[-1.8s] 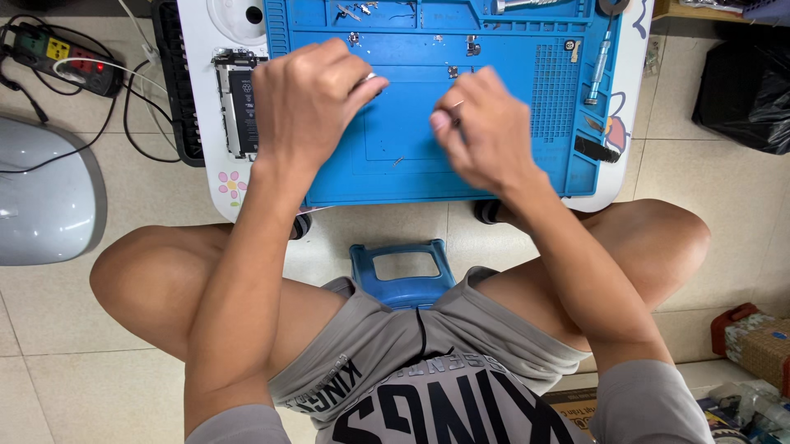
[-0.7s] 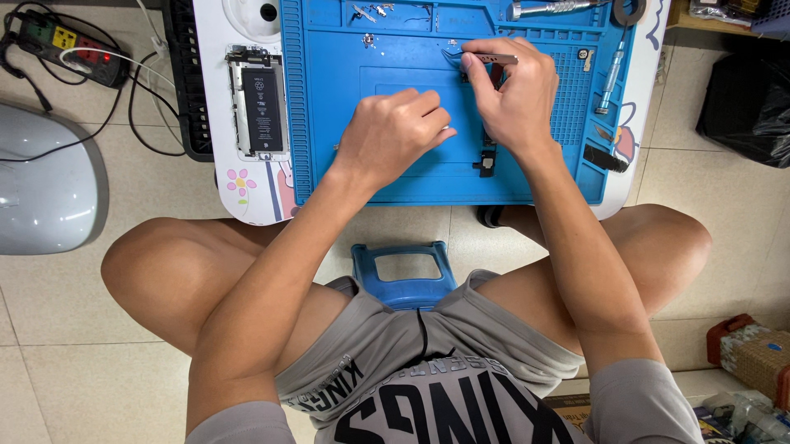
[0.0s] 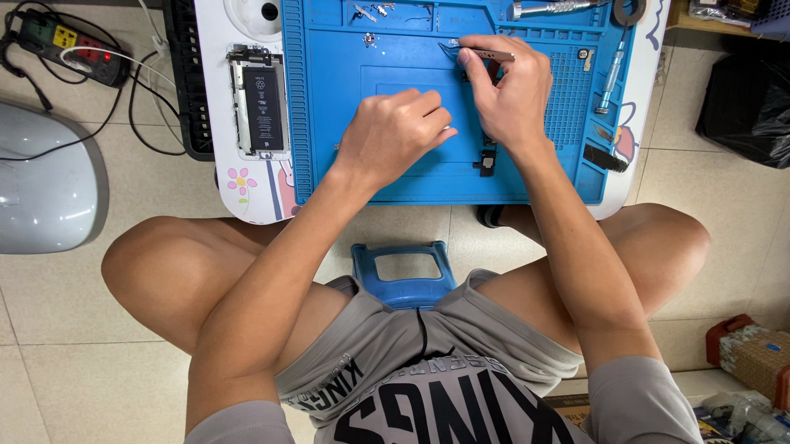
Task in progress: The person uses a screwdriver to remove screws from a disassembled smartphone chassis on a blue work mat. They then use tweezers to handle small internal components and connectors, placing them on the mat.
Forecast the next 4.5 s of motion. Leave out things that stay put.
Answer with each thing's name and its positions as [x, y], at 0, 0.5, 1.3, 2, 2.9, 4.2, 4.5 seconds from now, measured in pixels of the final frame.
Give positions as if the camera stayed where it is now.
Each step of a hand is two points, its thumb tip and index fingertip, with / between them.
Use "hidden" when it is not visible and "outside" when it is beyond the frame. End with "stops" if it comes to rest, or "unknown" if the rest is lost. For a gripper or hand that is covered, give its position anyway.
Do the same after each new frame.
metal tweezers: [484, 53] [521, 44] [517, 51] [518, 49] [511, 60] [508, 68] [495, 82]
right hand: [466, 50]/[460, 42] [501, 39]/[496, 32] [499, 48]/[497, 40] [500, 44]/[497, 41] [494, 54]/[491, 50] [492, 61]/[489, 58] [485, 70]/[486, 68]

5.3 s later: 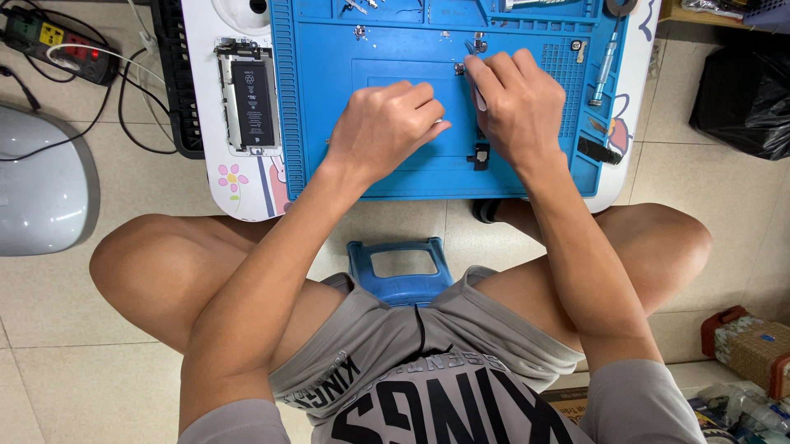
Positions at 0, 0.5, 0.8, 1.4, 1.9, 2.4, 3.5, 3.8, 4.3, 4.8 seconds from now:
metal tweezers: [478, 95] [510, 60] [507, 61] [509, 58] [506, 53] [504, 52] [503, 54] stops
right hand: [485, 65]/[471, 58] [491, 54]/[486, 50] [488, 54]/[484, 49] [490, 48]/[485, 44] [489, 45]/[485, 39] [487, 44]/[484, 41] stops

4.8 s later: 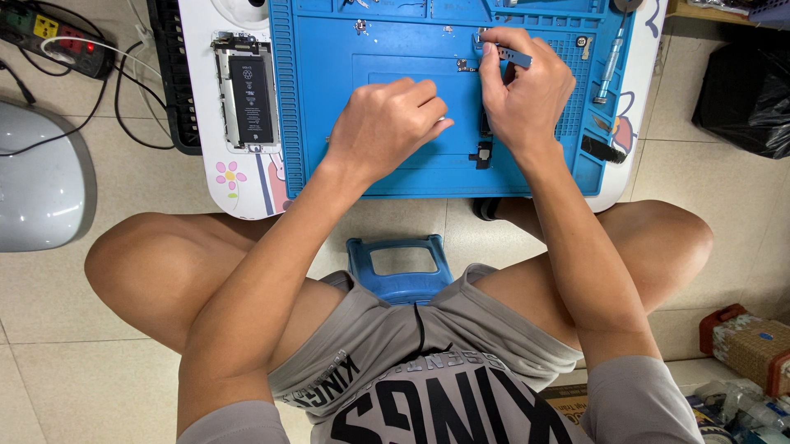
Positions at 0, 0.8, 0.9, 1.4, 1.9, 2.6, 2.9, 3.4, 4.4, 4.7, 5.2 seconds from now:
right hand: [490, 41]/[484, 38] [491, 41]/[485, 40] [491, 42]/[485, 39] [491, 44]/[484, 39] [490, 40]/[482, 37] [492, 42]/[487, 41] [485, 44]/[479, 41] [492, 42]/[484, 40] [493, 41]/[486, 38] [498, 35]/[496, 35] [492, 32]/[491, 15]

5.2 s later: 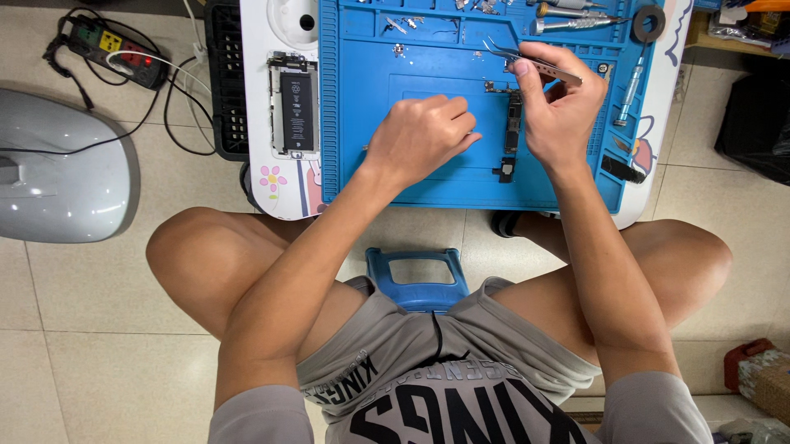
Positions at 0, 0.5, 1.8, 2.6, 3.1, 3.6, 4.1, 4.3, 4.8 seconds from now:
metal tweezers: [537, 67] outside outside outside outside [502, 16] [540, 142] [526, 149] [543, 143]
white-edged smartphone screen assembly: [369, 148] [376, 146] [377, 146] [378, 146] [377, 144] [377, 145] [467, 132] stops
left hand: [476, 135]/[451, 136] [477, 138]/[456, 139] [478, 137]/[464, 132] [478, 135]/[464, 130] [477, 136]/[462, 130] [477, 139]/[459, 135] [462, 137]/[462, 134] [456, 138]/[461, 131] [452, 138]/[460, 127]
right hand: [519, 59]/[519, 45] outside outside outside outside [477, 17]/[475, 16] [520, 142]/[516, 134] [512, 149]/[508, 143] [520, 144]/[519, 136]

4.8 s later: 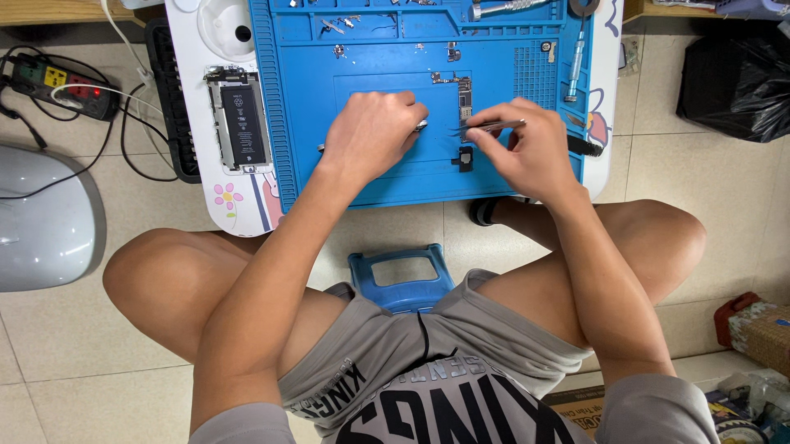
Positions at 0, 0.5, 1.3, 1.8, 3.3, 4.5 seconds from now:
metal tweezers: [490, 126] [574, 60] [555, 70] [548, 77] stops
white-edged smartphone screen assembly: [418, 125] [418, 124] [417, 124] [419, 127] [397, 120] [406, 115]
left hand: [407, 132]/[413, 120] [411, 128]/[404, 124] [405, 123]/[405, 125] [389, 140]/[410, 124] [365, 120]/[390, 101] [360, 128]/[385, 134]
right hand: [472, 130]/[469, 122] [579, 68]/[569, 48] [550, 75]/[553, 52] [456, 124]/[457, 122] [406, 165]/[403, 170] [409, 149]/[404, 147]

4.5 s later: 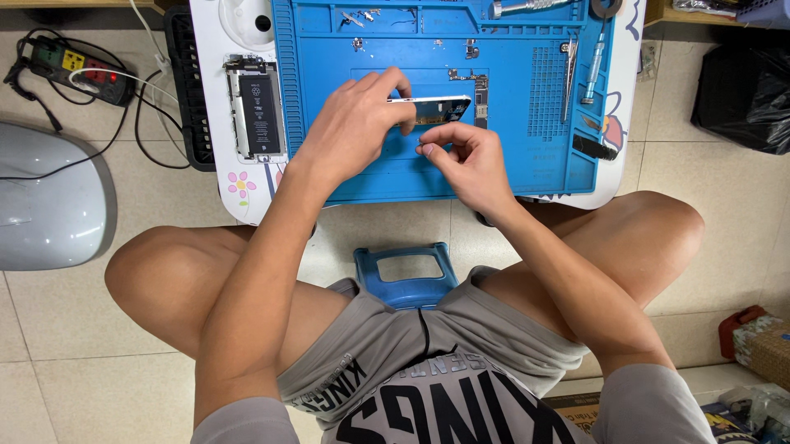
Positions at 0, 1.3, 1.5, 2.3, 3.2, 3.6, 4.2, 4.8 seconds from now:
left hand: [375, 122]/[401, 129] [403, 143]/[404, 130] [395, 133]/[400, 123] [403, 116]/[405, 118] [402, 118]/[403, 121] [400, 116]/[401, 127] [402, 111]/[392, 126] [394, 110]/[385, 128]
right hand: [423, 145]/[419, 143] [425, 138]/[423, 136] [435, 119]/[432, 127] [436, 114]/[435, 136] [432, 116]/[434, 131] [422, 149]/[420, 131] [419, 152]/[418, 125] [421, 153]/[417, 121]

